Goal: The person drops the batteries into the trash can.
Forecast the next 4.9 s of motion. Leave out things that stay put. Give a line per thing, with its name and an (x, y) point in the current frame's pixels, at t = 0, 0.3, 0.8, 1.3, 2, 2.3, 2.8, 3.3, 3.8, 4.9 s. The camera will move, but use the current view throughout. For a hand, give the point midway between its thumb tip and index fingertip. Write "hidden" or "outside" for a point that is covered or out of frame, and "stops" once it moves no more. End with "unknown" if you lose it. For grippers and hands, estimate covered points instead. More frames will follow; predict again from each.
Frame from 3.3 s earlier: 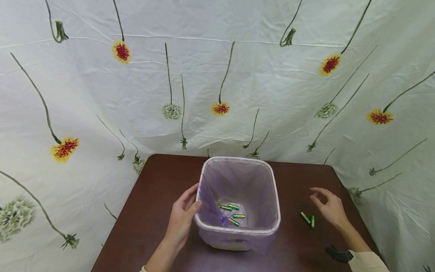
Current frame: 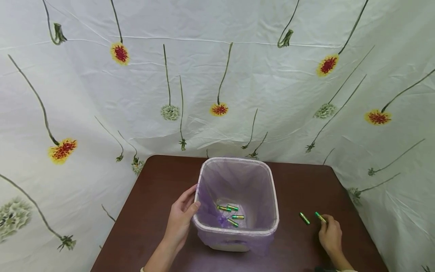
green and gold battery: (320, 218) (323, 215) (321, 209) (316, 202) (311, 191) (307, 187) (303, 180) (298, 173) (288, 169) (254, 163)
right hand: (314, 219) (316, 216) (315, 210) (307, 203) (303, 192) (301, 188) (296, 181) (291, 175) (282, 170) (247, 165)

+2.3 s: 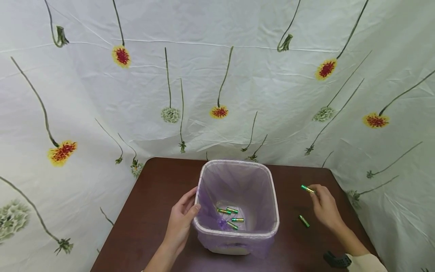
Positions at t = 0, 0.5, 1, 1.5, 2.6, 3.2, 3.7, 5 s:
green and gold battery: (307, 189) (302, 182) (298, 176) (288, 171) (254, 165) hidden hidden hidden
right hand: (301, 191) (296, 183) (291, 177) (282, 172) (248, 167) (237, 167) (243, 167) (265, 171)

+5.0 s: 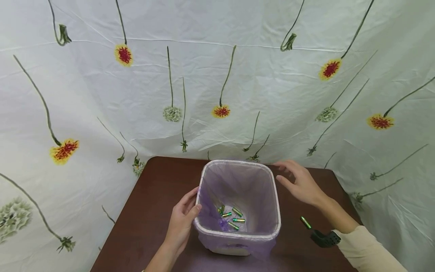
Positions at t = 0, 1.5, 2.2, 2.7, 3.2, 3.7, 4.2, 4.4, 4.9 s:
right hand: (267, 171) (284, 179) (289, 182) (291, 185) (293, 188) (293, 193) (293, 201) (292, 204) (292, 212)

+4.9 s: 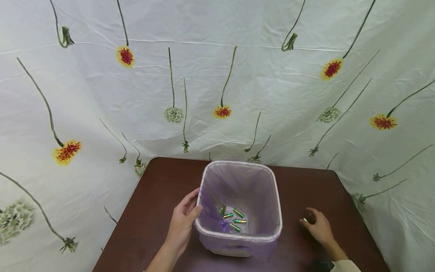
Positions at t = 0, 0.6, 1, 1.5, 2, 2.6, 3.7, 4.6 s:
green and gold battery: (307, 222) (310, 224) (306, 221) (309, 211) (307, 204) (301, 195) (270, 172) (237, 192)
right hand: (294, 213) (299, 220) (295, 217) (296, 208) (293, 200) (286, 191) (256, 170) (236, 170)

